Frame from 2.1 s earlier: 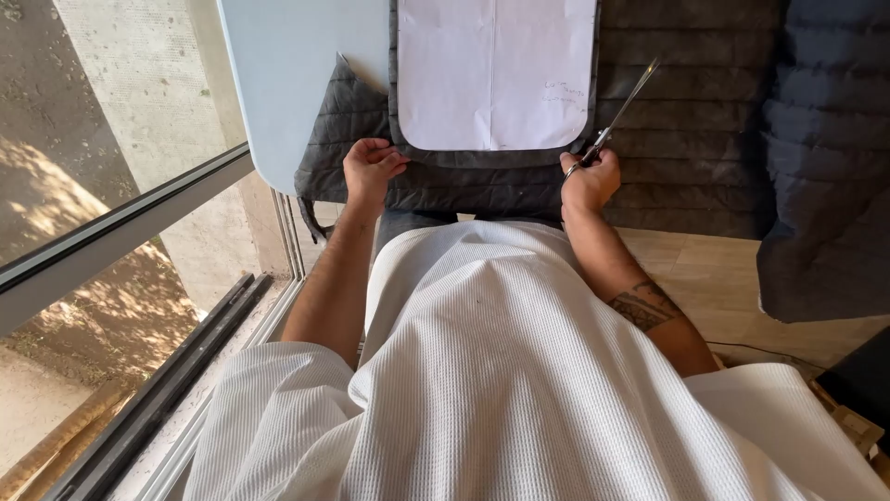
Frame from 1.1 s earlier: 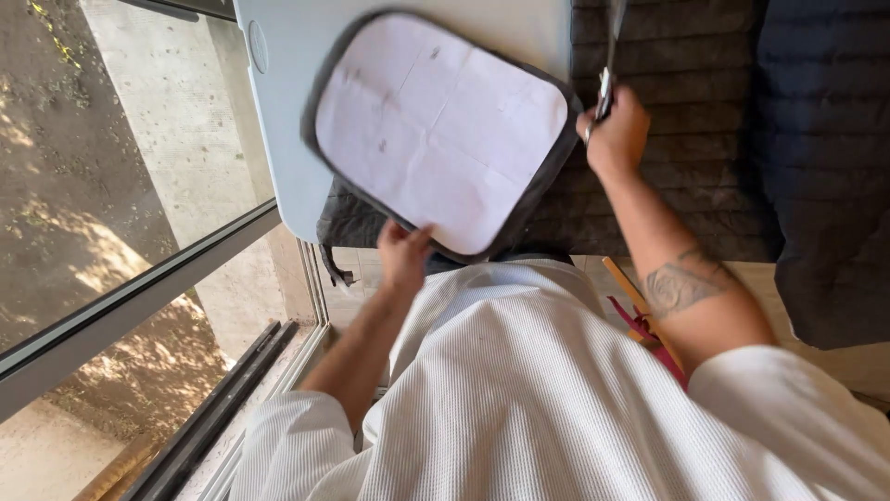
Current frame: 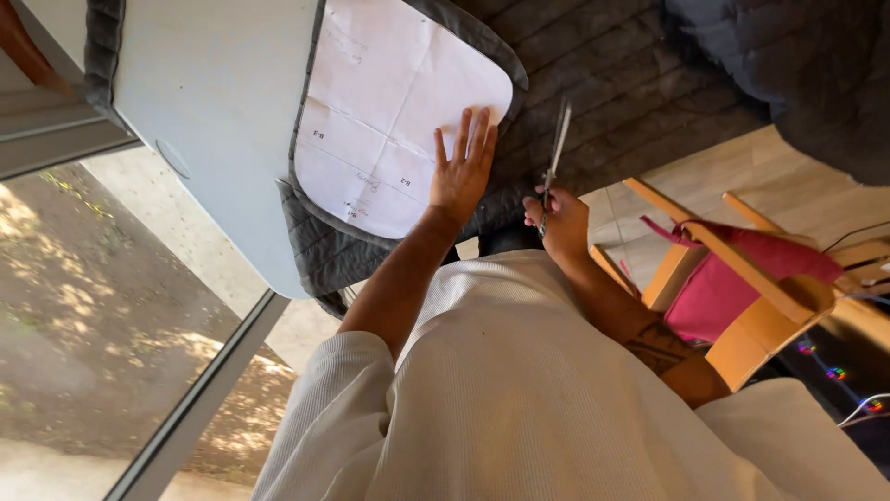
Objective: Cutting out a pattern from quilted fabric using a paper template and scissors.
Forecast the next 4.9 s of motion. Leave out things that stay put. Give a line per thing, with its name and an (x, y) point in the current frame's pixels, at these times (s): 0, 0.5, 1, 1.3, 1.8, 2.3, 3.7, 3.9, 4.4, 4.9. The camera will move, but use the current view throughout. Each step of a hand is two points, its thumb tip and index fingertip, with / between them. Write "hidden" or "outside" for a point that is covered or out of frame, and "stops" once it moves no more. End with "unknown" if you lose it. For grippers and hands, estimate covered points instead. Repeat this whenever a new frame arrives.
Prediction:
metal tailor scissors: (552, 170) (515, 153) (510, 147) (513, 152) (524, 159) (528, 153) (552, 154) (591, 142) (507, 33) (537, 49)
white paper template: (396, 111) (398, 122) (398, 122) (398, 122) (398, 122) (390, 126) (387, 128) (372, 139) (382, 135) (394, 119)
rounded dark quilted fabric piece: (400, 114) (401, 125) (401, 125) (401, 125) (401, 125) (394, 128) (390, 130) (375, 141) (384, 134) (396, 120)
left hand: (480, 153)/(494, 124) (472, 159)/(491, 120) (474, 175)/(495, 131) (485, 176)/(495, 131) (461, 170)/(493, 136) (468, 175)/(493, 145) (467, 187)/(488, 159) (453, 205)/(473, 180) (398, 244)/(399, 240) (350, 195)/(349, 200)
right hand: (526, 199)/(534, 189) (494, 185)/(492, 181) (495, 177)/(494, 184) (497, 182)/(495, 188) (507, 191)/(509, 193) (515, 183)/(513, 182) (542, 189)/(544, 186) (570, 169)/(579, 158) (494, 83)/(505, 47) (504, 102)/(525, 71)

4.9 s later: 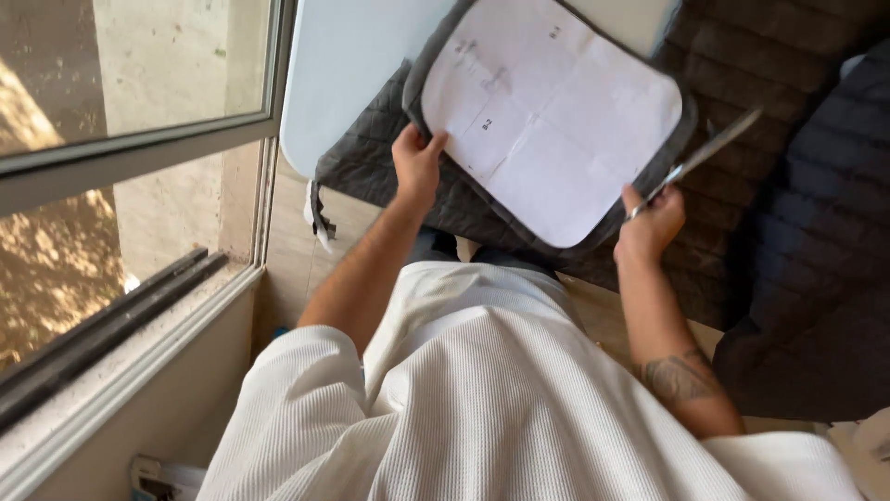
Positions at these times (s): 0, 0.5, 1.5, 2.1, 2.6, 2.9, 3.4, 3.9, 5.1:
metal tailor scissors: (677, 173) (653, 297) (625, 245) (595, 207) (599, 179) (599, 183) (599, 190) (598, 191) (631, 218)
white paper template: (551, 118) (479, 109) (485, 91) (489, 90) (496, 96) stops
rounded dark quilted fabric piece: (551, 121) (485, 111) (485, 93) (489, 92) (496, 99) stops
left hand: (441, 132)/(434, 135) (544, 31)/(565, 21) (442, 171)/(452, 141) (546, 171)/(546, 169) (553, 177)/(552, 176) (553, 176)/(552, 176) (551, 178)/(548, 182) (550, 179)/(548, 182) (440, 245)/(434, 241)
right hand: (620, 183)/(652, 177) (615, 296)/(621, 297) (590, 260)/(592, 257) (564, 227)/(565, 226) (567, 200)/(569, 204) (569, 203)/(571, 208) (570, 216)/(573, 215) (571, 213)/(574, 217) (602, 236)/(623, 234)

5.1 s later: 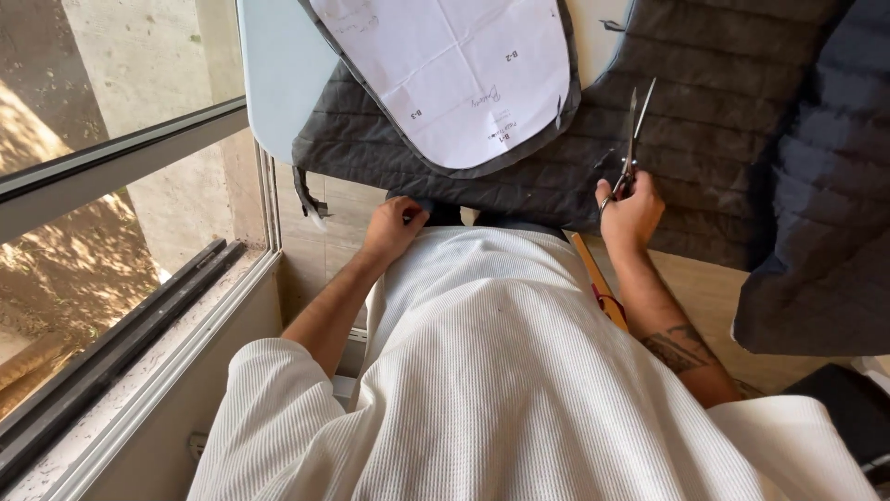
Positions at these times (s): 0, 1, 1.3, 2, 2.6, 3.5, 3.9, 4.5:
metal tailor scissors: (629, 161) (578, 152) (576, 145) (679, 160) (668, 165) stops
white paper template: (452, 56) (452, 51) (452, 52) (443, 44) (444, 25) (487, 20) (507, 7) (485, 5)
rounded dark quilted fabric piece: (452, 60) (451, 55) (452, 56) (443, 49) (443, 30) (482, 28) (505, 16) (482, 14)
left hand: (426, 217)/(421, 213) (456, 155)/(441, 155) (458, 156)/(441, 153) (372, 79)/(370, 69) outside (363, 171)/(356, 161) (378, 103)/(354, 76) (367, 69)/(350, 13)
right hand: (601, 184)/(624, 180) (560, 181)/(561, 176) (555, 174)/(557, 170) (636, 191)/(701, 157) (498, 152)/(502, 152) (583, 112)/(581, 111) (543, 158)/(564, 138) (563, 148)/(569, 135)

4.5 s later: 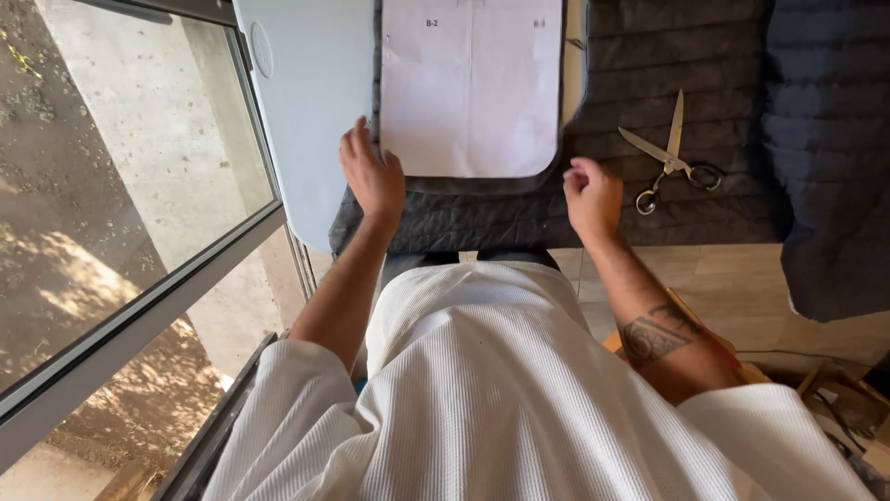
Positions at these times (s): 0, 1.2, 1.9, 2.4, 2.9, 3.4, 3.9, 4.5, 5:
left hand: (383, 157)/(363, 118) (504, 215)/(513, 197) (439, 218)/(441, 190) (432, 217)/(440, 190) (428, 219)/(440, 191) (426, 219)/(440, 190) (423, 219)/(440, 191) (427, 207)/(438, 193) (435, 147)/(407, 80)
right hand: (568, 176)/(570, 163) (573, 87)/(572, 92) (466, 179)/(469, 184) (464, 178)/(468, 181) (467, 175)/(471, 176) (467, 174)/(472, 182) (484, 176)/(490, 179) (632, 78)/(630, 87) (410, 35)/(396, 36)

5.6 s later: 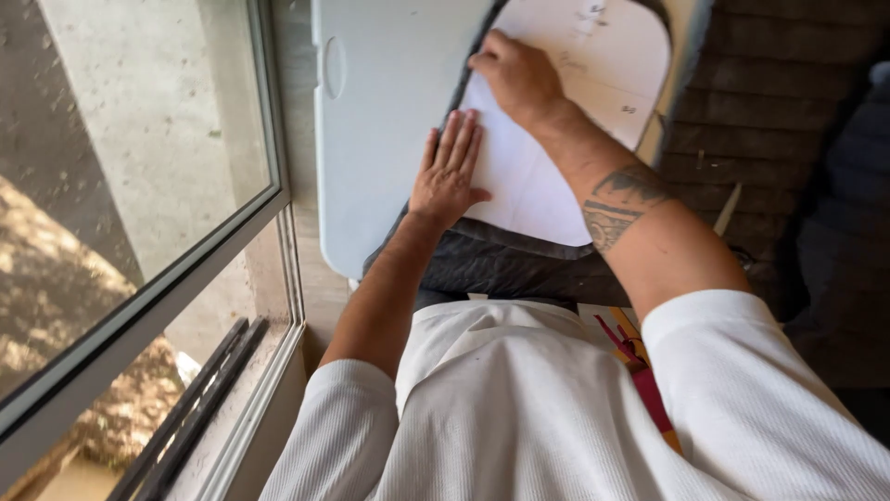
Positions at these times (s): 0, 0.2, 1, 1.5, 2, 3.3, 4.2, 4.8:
left hand: (489, 196)/(478, 126) (488, 199)/(477, 130) (488, 198)/(477, 127) (483, 193)/(474, 120) (433, 195)/(413, 174) (556, 114)/(583, 35) (572, 79)/outside outside
right hand: (472, 59)/(487, 64) (500, 70)/(492, 76) (549, 62)/(543, 62) (699, 168)/(693, 177) (607, 183)/(613, 176) (646, 79)/(646, 69) (772, 89)/(768, 83) (644, 229)/(641, 225)

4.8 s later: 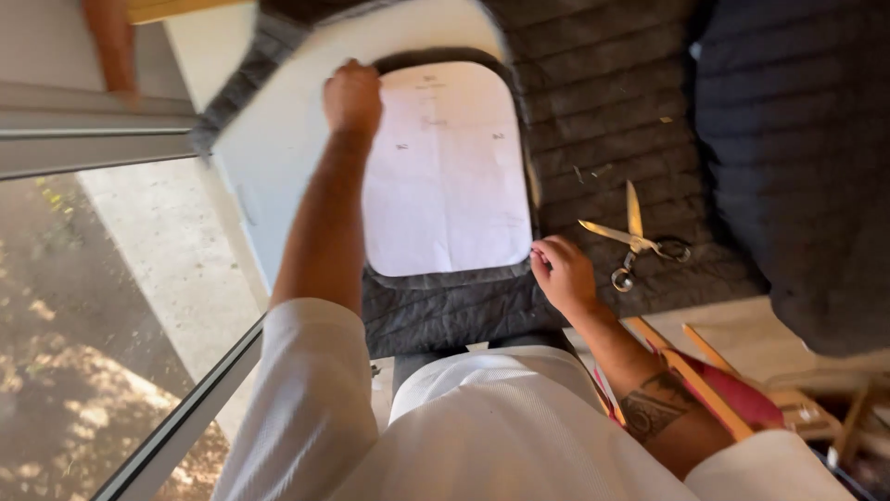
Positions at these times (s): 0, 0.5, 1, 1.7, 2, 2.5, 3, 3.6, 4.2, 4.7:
white paper template: (445, 167) (445, 167) (437, 177) (840, 116) (830, 145) (812, 145) stops
rounded dark quilted fabric piece: (445, 168) (445, 168) (445, 168) (428, 180) (399, 198) (436, 247) (466, 203) (449, 194) (455, 195) (477, 225)
left hand: (368, 86)/(369, 84) (293, 131)/(289, 81) (367, 211)/(359, 204) (365, 256)/(346, 235) (339, 256)/(336, 240) (527, 338)/(530, 329) (409, 310)/(371, 291) (387, 315)/(366, 303) (386, 303)/(375, 288) (393, 315)/(381, 295)
right hand: (538, 252)/(534, 249) (551, 246)/(552, 238) (511, 217)/(521, 213) (869, 231)/(880, 235) (728, 240)/(768, 238) (502, 233)/(505, 229) (550, 139)/(571, 126) (578, 115)/(575, 107) (514, 255)/(524, 243) (548, 288)/(557, 287)

